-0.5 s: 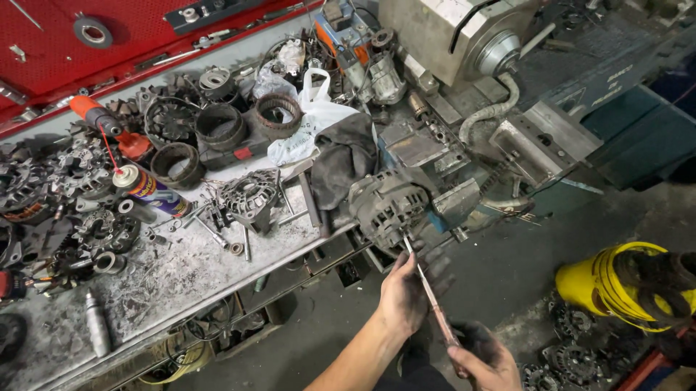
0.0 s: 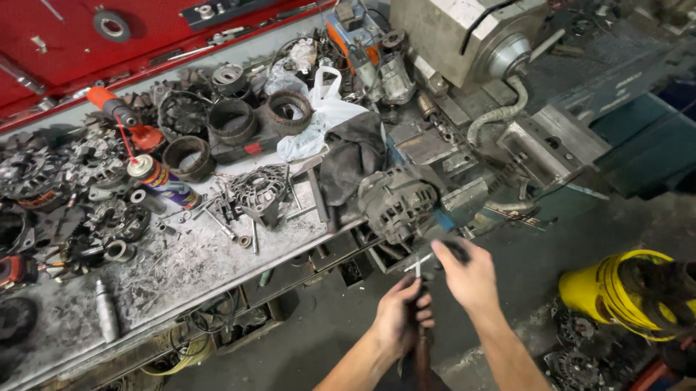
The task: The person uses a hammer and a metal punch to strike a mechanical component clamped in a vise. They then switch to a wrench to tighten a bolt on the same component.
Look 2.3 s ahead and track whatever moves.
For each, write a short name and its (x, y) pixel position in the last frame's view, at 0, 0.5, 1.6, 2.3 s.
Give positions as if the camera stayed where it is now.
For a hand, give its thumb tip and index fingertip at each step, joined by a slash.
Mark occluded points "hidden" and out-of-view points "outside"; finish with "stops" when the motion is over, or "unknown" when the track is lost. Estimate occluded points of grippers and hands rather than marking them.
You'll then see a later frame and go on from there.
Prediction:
long metal punch with reddish-brown handle: (421, 329) (334, 351) (331, 357) (444, 257)
left hand: (418, 282)/(423, 278) (320, 310)/(325, 304) (320, 313)/(330, 306) (404, 260)/(378, 240)
right hand: (438, 248)/(438, 245) (421, 230)/(421, 241) (416, 221)/(414, 232) (433, 234)/(441, 244)

